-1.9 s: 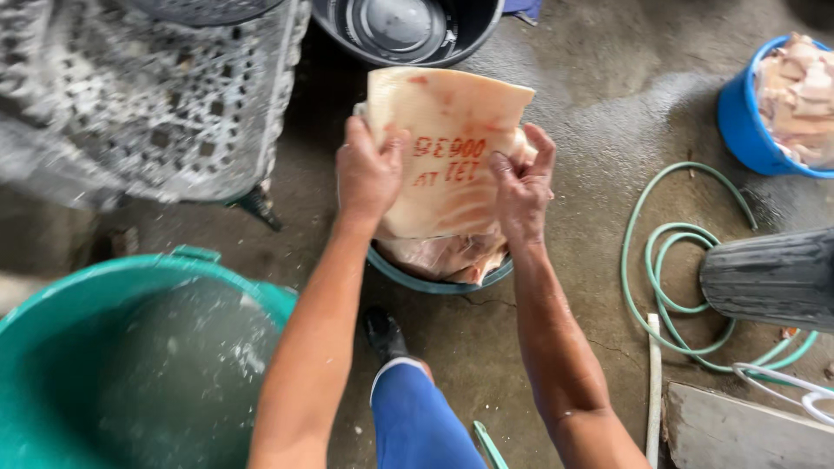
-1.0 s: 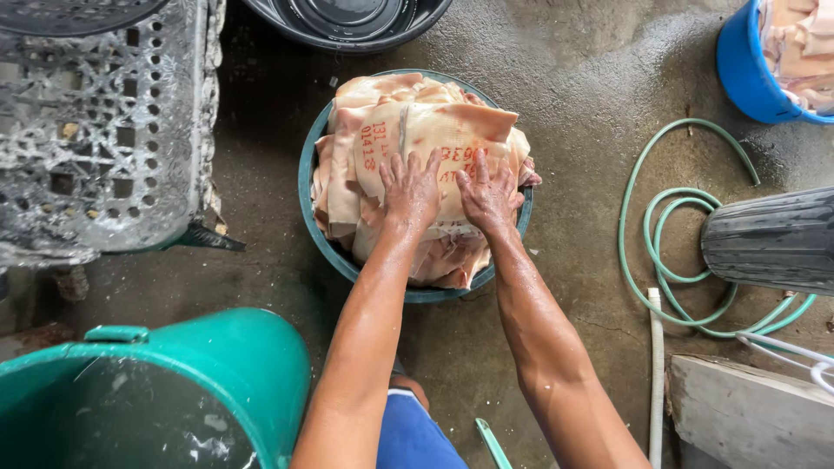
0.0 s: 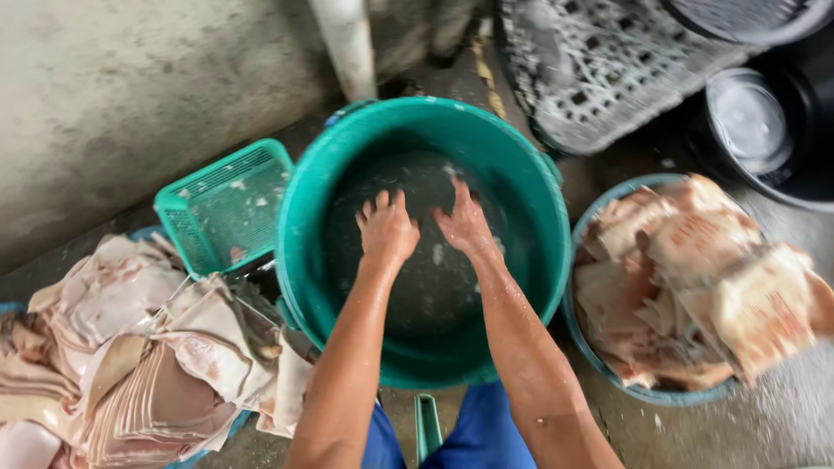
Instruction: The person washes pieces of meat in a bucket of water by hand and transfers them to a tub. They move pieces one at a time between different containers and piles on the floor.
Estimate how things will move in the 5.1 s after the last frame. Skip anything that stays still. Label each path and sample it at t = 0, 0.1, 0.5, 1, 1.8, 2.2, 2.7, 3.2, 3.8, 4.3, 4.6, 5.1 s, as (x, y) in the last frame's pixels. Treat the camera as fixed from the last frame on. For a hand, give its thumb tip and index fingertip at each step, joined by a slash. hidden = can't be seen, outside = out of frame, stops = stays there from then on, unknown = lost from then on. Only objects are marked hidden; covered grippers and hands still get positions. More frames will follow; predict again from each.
pork skin stack stamped 03227: hidden hidden hidden hidden (422, 257) (398, 268) (415, 266) (433, 291) (462, 259) (436, 265) (418, 272) (397, 264)
left hand: (415, 222)/(398, 190) (401, 241)/(380, 213) (383, 275)/(365, 259) (390, 270)/(368, 254) (398, 260)/(371, 239) (399, 248)/(365, 227) (393, 252)/(384, 245) (384, 246)/(376, 229) (399, 271)/(396, 266) (397, 259)/(391, 257) (383, 251)/(377, 249) (379, 244)/(375, 238)
right hand: (433, 212)/(457, 177) (415, 230)/(445, 195) (436, 244)/(463, 228) (457, 245)/(473, 243) (447, 241)/(448, 244) (409, 260)/(408, 251) (400, 294)/(397, 291) (456, 305)/(446, 303) (413, 255)/(414, 248) (422, 258)/(426, 253) (428, 265)/(428, 262) (415, 250)/(414, 242)

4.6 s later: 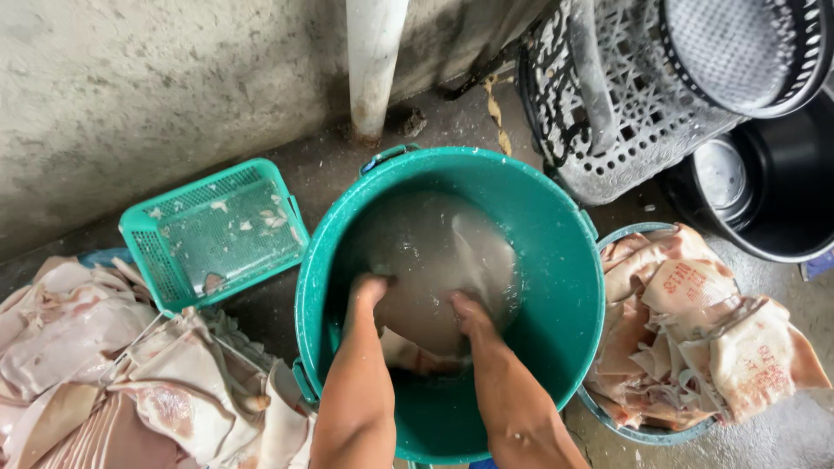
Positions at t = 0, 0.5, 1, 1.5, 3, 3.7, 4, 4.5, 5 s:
pork skin stack stamped 03227: (427, 306) (422, 304) (443, 297) (438, 297) (425, 298) (432, 278) (428, 273) (421, 280) (418, 279)
left hand: (391, 280)/(381, 276) (405, 282)/(397, 273) (422, 294)/(423, 279) (435, 284)/(432, 274) (375, 263)/(370, 276) (398, 285)/(388, 282) (386, 272)/(379, 271) (395, 258)/(385, 266) (405, 273)/(393, 272)
right hand: (442, 300)/(438, 296) (445, 291)/(441, 281) (464, 279)/(459, 280) (438, 282)/(440, 272) (483, 254)/(476, 241) (443, 290)/(452, 296) (462, 272)/(448, 275) (458, 264)/(449, 265) (455, 270)/(449, 268)

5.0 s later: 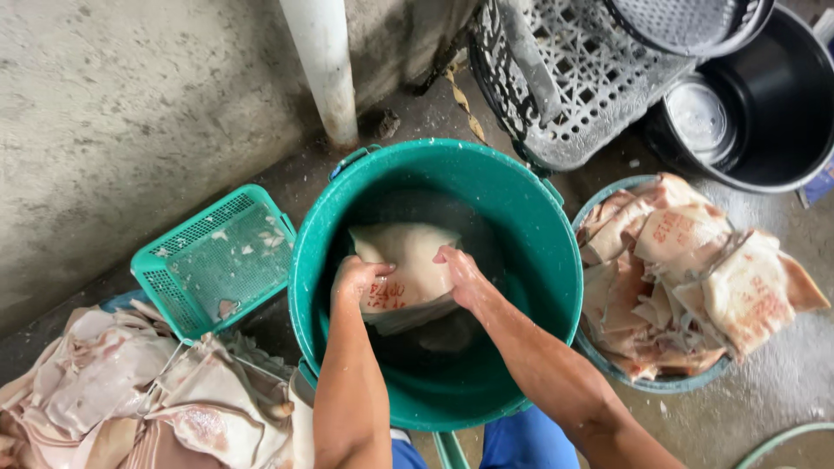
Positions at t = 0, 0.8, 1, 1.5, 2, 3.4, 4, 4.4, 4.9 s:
pork skin stack stamped 03227: (404, 270) (419, 264) (411, 253) (393, 250) (394, 254) (419, 297) (427, 297) (431, 292) (431, 304)
left hand: (391, 266)/(381, 267) (382, 256)/(350, 252) (416, 260)/(374, 226) (396, 269)/(367, 229) (383, 263)/(374, 236) (391, 257)/(386, 260) (386, 266)/(382, 267) (395, 266)/(388, 265) (394, 275)/(384, 277)
right hand: (435, 255)/(432, 254) (443, 260)/(430, 264) (425, 260)/(421, 257) (400, 258)/(407, 235) (412, 276)/(399, 266) (408, 262)/(395, 242) (417, 272)/(406, 263) (421, 295)/(407, 291) (398, 283)/(398, 280)

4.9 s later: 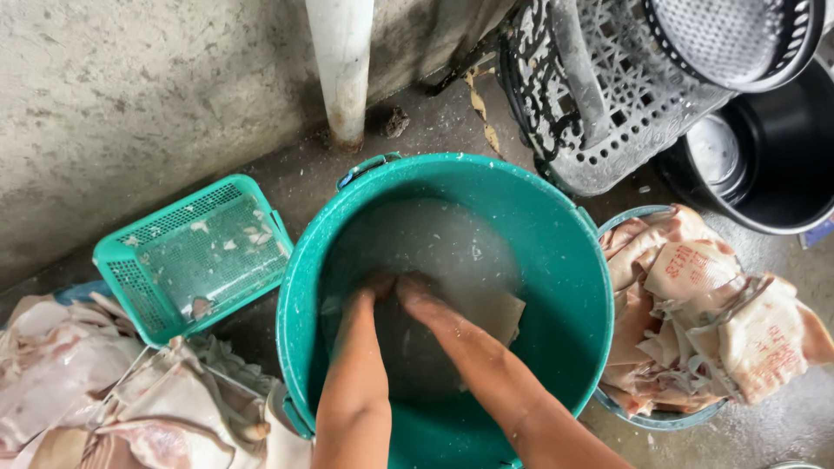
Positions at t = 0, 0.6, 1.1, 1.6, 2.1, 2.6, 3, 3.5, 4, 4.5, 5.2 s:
pork skin stack stamped 03227: (437, 319) (452, 317) (441, 315) (459, 320) (457, 296) (444, 289) (435, 300) (446, 284) (410, 293) (424, 298) (436, 283)
left hand: (400, 283)/(387, 283) (405, 286)/(389, 288) (406, 288)/(386, 287) (421, 300)/(396, 300) (424, 280)/(402, 271) (381, 266)/(374, 273) (400, 269)/(391, 276) (403, 262)/(409, 267) (394, 278)/(398, 284) (383, 253)/(374, 251) (389, 277)/(390, 277)
right hand: (404, 294)/(404, 290) (423, 306)/(420, 295) (424, 305)/(425, 298) (430, 359)/(433, 353) (472, 255)/(472, 257) (399, 297)/(404, 286) (406, 279)/(404, 282) (478, 250)/(481, 251) (407, 281)/(407, 256) (456, 329)/(457, 326) (500, 288)/(478, 248)

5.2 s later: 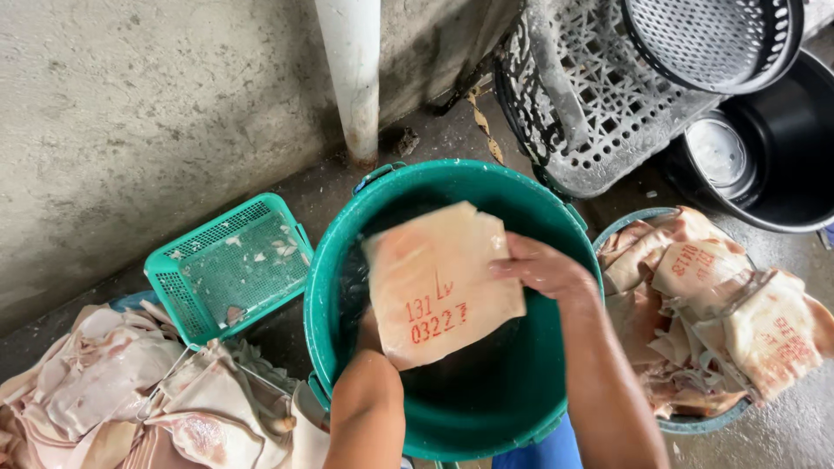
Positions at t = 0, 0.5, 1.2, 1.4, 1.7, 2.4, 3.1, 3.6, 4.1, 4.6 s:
pork skin stack stamped 03227: (443, 284) (424, 299) (466, 275) (468, 315) (439, 337) (503, 385) (481, 398) (474, 397) (476, 394) (481, 391)
left hand: (401, 285)/(403, 286) (402, 298)/(398, 298) (438, 293)/(425, 269) (467, 320)/(460, 301) (427, 337)/(425, 307) (460, 356)/(431, 317) (414, 372)/(396, 355) (409, 365)/(392, 353) stops
right hand: (493, 275)/(474, 245) (417, 299)/(408, 285) (487, 287)/(504, 250) (495, 299)/(498, 265) (456, 334)/(454, 300) (513, 350)/(540, 298) (508, 374)/(544, 347) stops

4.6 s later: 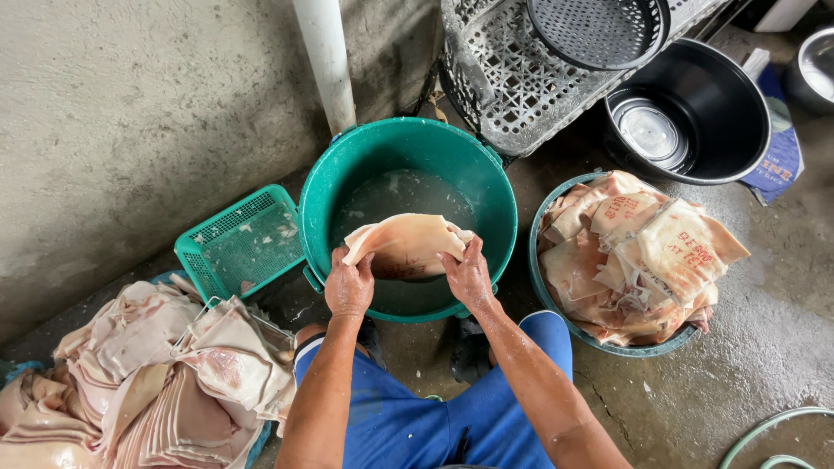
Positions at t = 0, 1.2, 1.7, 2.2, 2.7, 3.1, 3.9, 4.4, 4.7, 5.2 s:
pork skin stack stamped 03227: (408, 244) (423, 214) (427, 230) (634, 161) (687, 233) (662, 243) (671, 254) stops
left hand: (370, 251)/(354, 249) (376, 227)/(365, 219) (391, 237)/(381, 222) (610, 121)/(596, 103) (683, 211)/(687, 174) (653, 249)/(653, 219) (413, 199)/(403, 181) (380, 247)/(367, 216) (374, 242)/(363, 213) (367, 247)/(351, 219)
right hand: (440, 253)/(461, 231) (463, 229)/(489, 210) (462, 242)/(484, 224) (647, 196)/(691, 199) (707, 250)/(713, 244) (668, 257)/(690, 262) (444, 187)/(444, 180) (448, 268)/(454, 265) (438, 265)/(442, 261) (441, 218)/(445, 212)

